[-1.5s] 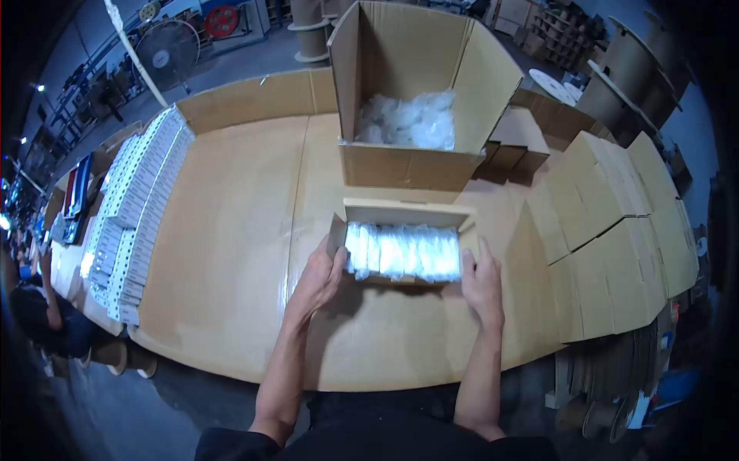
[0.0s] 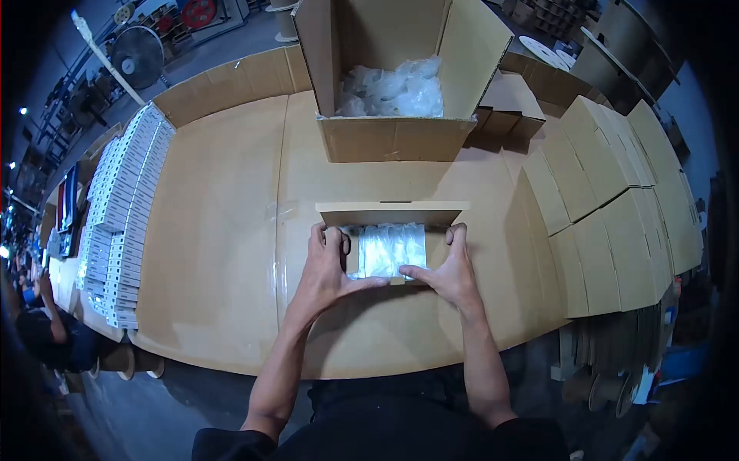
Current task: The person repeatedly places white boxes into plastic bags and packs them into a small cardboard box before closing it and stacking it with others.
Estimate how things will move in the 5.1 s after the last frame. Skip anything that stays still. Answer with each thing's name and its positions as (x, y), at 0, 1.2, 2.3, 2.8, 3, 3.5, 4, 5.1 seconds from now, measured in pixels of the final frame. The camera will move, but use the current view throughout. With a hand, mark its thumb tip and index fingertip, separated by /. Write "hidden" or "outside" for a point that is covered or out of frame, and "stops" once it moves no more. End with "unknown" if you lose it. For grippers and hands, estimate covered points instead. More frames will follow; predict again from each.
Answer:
small brown cardboard box with lid: (393, 245) (392, 255) (392, 254) (393, 254) (393, 254) (392, 253) (392, 253) (427, 281)
left hand: (383, 283)/(343, 244) (364, 280)/(324, 258) (377, 295)/(367, 283) (384, 291)/(374, 288) (384, 289)/(376, 284) (385, 286)/(380, 279) (378, 287)/(373, 274) (373, 287)/(367, 240)
right hand: (401, 270)/(447, 236) (409, 267)/(441, 247) (452, 278)/(457, 271) (443, 281)/(451, 275) (414, 293)/(417, 287) (405, 289)/(407, 287) (426, 283)/(441, 265) (431, 329)/(485, 291)

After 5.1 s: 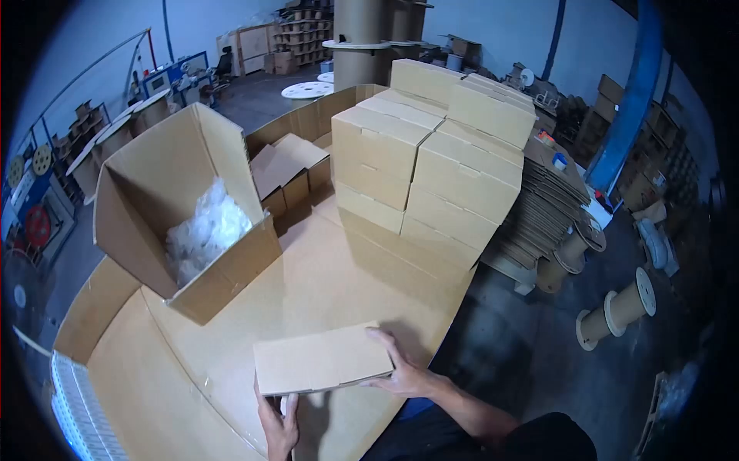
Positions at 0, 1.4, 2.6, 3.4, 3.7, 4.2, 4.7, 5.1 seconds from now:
small brown cardboard box with lid: (323, 360) (412, 87) stops
small brown cardboard box with lid: hidden (317, 125) (296, 138) (331, 61) (287, 285) (270, 357) (258, 348) (257, 353)
left hand: (295, 393)/(263, 367) (408, 86)/(375, 72) (323, 149)/(300, 151) (336, 94)/(313, 61) (310, 307)/(288, 270) (245, 338)/(231, 339) (191, 346)/(181, 336) (247, 386)/(211, 382)
right hand: (364, 383)/(369, 329) (506, 116)/(511, 99) (511, 116)/(514, 104) (517, 116)/(523, 97) (416, 238)/(412, 178) (294, 324)/(305, 323) (299, 326)/(305, 310) (291, 332)/(287, 294)

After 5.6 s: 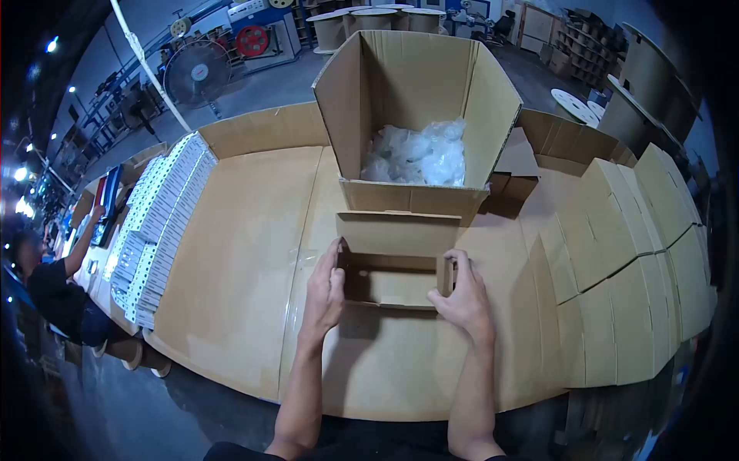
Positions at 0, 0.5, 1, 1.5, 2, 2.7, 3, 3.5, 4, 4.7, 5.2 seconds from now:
small brown cardboard box with lid: (393, 272) (399, 231) (399, 224) stops
flat white box with logo: hidden hidden hidden (138, 234) (146, 253) (380, 291) (380, 294) (383, 290) (386, 286) (396, 282) (390, 291)
clear plastic bag: hidden hidden hidden hidden hidden hidden hidden (395, 115) (376, 306) (373, 283) (366, 287)
left hand: (336, 271)/(337, 240) (337, 217)/(328, 207) (275, 235)/(267, 219) (143, 242)/(131, 231) (150, 265)/(137, 259) (386, 146)/(385, 143) (390, 132)/(390, 129) (391, 102)/(395, 104) (372, 291)/(372, 290) (351, 280)/(355, 269) (338, 273)/(344, 283)
right hand: (434, 288)/(450, 254) (462, 230)/(463, 209) (468, 241)/(490, 223) (466, 258)/(490, 237) (351, 274)/(364, 258) (386, 292)/(393, 274) (384, 295)/(392, 278) (390, 294)/(382, 293) (377, 303)/(387, 298) (388, 290)/(400, 298) (382, 295)/(393, 306)

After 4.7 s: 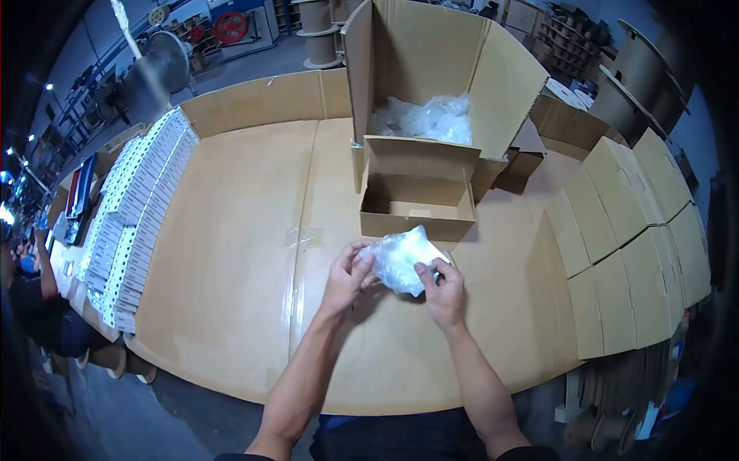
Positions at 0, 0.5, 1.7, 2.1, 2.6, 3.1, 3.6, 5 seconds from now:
flat white box with logo: (420, 257) (418, 268) (417, 276) (422, 271) (451, 237) (433, 249) (438, 263) (391, 275)
clear plastic bag: (396, 260) (390, 264) (389, 287) (389, 271) (398, 288) (398, 288) (399, 292) (392, 270)
left hand: (372, 257)/(373, 246) (357, 250)/(364, 262) (390, 266)/(381, 258) (388, 282)/(363, 242) (402, 300)/(387, 271) (402, 299)/(389, 266) (401, 300)/(390, 269) (358, 260)/(358, 255)
right hand: (414, 267)/(425, 276) (410, 272)/(420, 284) (404, 290)/(415, 285) (410, 282)/(422, 284) (459, 251)/(493, 233) (449, 257)/(471, 256) (452, 258)/(471, 249) (424, 267)/(424, 263)

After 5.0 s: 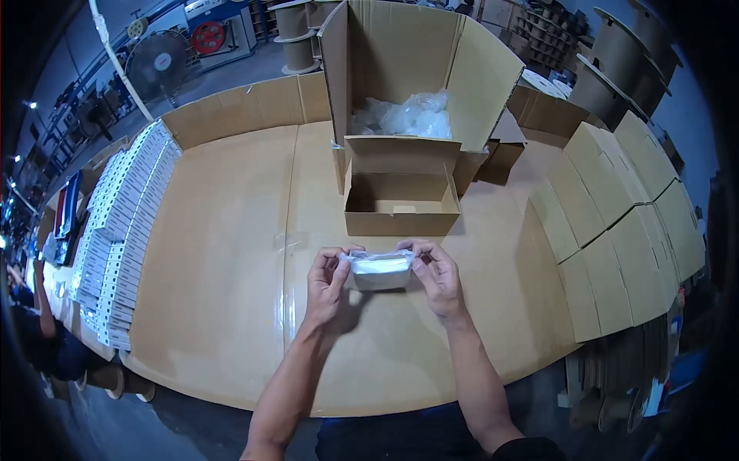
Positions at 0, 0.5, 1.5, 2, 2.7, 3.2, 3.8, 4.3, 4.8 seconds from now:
flat white box with logo: (380, 272) (382, 280) (387, 289) (419, 188) (455, 190) (451, 194) (429, 197) (438, 197) (448, 199)
clear plastic bag: (380, 267) (382, 276) (387, 289) (417, 182) (455, 186) (449, 192) (428, 196) (437, 196) (448, 197)
flat white box with logo: hidden hidden hidden hidden hidden (106, 234) (106, 234) (109, 238) (110, 254)
left hand: (346, 259)/(345, 255) (374, 275)/(369, 261) (373, 286)/(363, 266) (353, 253)/(357, 234) (355, 224)/(343, 198) (138, 220)/(129, 209) (98, 249)/(87, 230) (103, 246)/(96, 236) (110, 266)/(93, 260)
right hand: (412, 261)/(411, 257) (393, 276)/(387, 267) (404, 294)/(398, 273) (431, 211)/(441, 204) (458, 199)/(469, 186) (456, 201)/(464, 191) (437, 199)/(445, 189) (440, 214)/(447, 202) (437, 232)/(458, 206)

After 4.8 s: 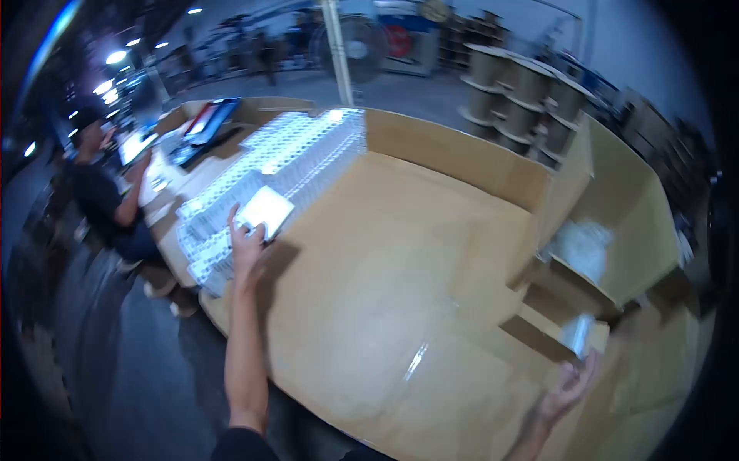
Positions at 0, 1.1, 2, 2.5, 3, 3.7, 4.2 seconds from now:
flat white box with logo: (264, 213) (512, 368) (522, 358) (513, 367) (530, 365) stops
clear plastic bag: hidden hidden (505, 371) (500, 374) (514, 368) (520, 382) (521, 372)
left hand: (262, 226)/(241, 207) (562, 232)/(553, 223) (516, 362)/(512, 360) (500, 341)/(494, 351) (502, 351)/(499, 359) (530, 374)/(542, 361) (527, 365)/(523, 358)
right hand: (568, 364)/(590, 352) (520, 372)/(525, 356) (509, 377)/(511, 371) (501, 388)/(499, 386) (521, 380)/(520, 375) (521, 382)/(525, 375) (517, 384)/(526, 376)

